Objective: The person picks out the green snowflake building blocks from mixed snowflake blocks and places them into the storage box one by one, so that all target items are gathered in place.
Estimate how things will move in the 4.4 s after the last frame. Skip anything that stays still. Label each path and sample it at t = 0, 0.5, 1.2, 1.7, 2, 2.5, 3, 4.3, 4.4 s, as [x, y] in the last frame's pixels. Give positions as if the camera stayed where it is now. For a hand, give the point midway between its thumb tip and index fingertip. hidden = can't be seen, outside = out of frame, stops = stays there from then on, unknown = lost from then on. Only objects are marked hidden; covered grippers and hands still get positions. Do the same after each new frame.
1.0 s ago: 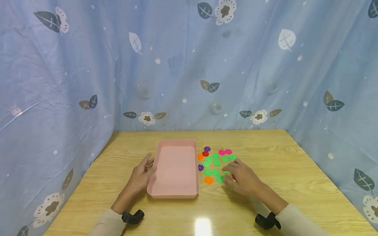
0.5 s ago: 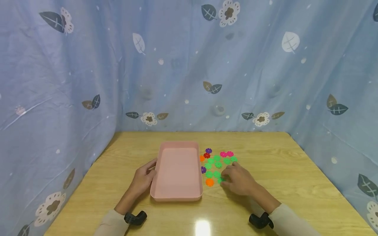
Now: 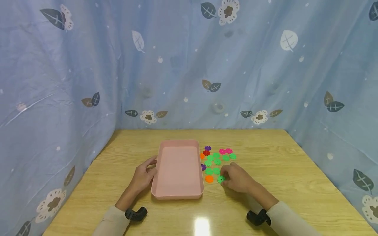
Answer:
green snowflake block: [221, 179] [211, 169] [189, 151] [174, 152] [169, 154] [165, 158] stops
right hand: [223, 181] [213, 168] [189, 149] [175, 150] [170, 152] [167, 158] [167, 159] [178, 149] [180, 148]

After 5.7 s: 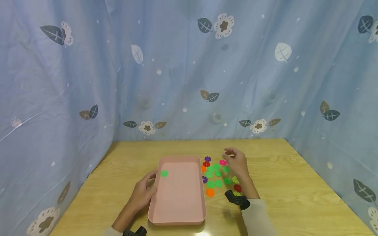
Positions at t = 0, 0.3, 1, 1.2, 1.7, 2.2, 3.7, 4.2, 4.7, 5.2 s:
green snowflake block: [234, 168] [234, 168] [234, 168] [234, 168] [227, 160] [215, 156] [171, 165] [173, 172] stops
right hand: [225, 153] [236, 159] [236, 168] [237, 168] [227, 160] [216, 155] [172, 164] [174, 170] stops

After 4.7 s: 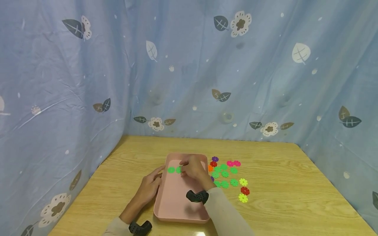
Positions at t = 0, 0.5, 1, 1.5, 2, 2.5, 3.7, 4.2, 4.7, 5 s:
right hand: [181, 167] [180, 167] [183, 162] [194, 160] [209, 157] [225, 159] [237, 172] [236, 172] [236, 170] [236, 168]

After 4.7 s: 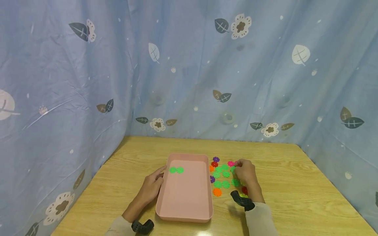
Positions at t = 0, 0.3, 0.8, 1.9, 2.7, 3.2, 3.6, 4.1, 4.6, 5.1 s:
green snowflake block: [234, 170] [233, 169] [229, 162] [210, 155] [192, 162] [190, 170] stops
right hand: [237, 170] [236, 168] [231, 162] [212, 154] [194, 163] [193, 171] [189, 171] [191, 168] [189, 166] [195, 159]

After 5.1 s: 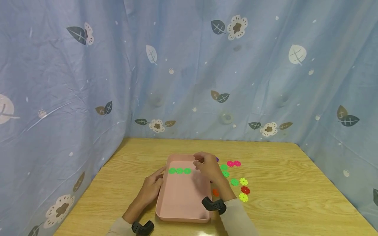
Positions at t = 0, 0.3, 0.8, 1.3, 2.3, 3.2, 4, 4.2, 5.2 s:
green snowflake block: [226, 174] [226, 174] [226, 174] [226, 174] [225, 174] [225, 172] [219, 162] [215, 160] [198, 162]
right hand: [195, 160] [199, 157] [211, 155] [218, 157] [226, 171] [224, 171] [220, 162] [216, 161] [199, 162]

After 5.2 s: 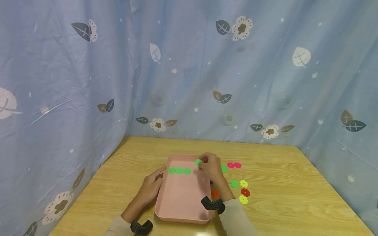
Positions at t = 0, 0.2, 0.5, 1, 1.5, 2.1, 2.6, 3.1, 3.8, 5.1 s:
green snowflake block: [198, 163] [197, 165] [195, 167] [195, 169] [195, 171] stops
right hand: [200, 163] [198, 165] [196, 167] [197, 167] [199, 167] [196, 162] [209, 153] [220, 154] [225, 164] [223, 163]

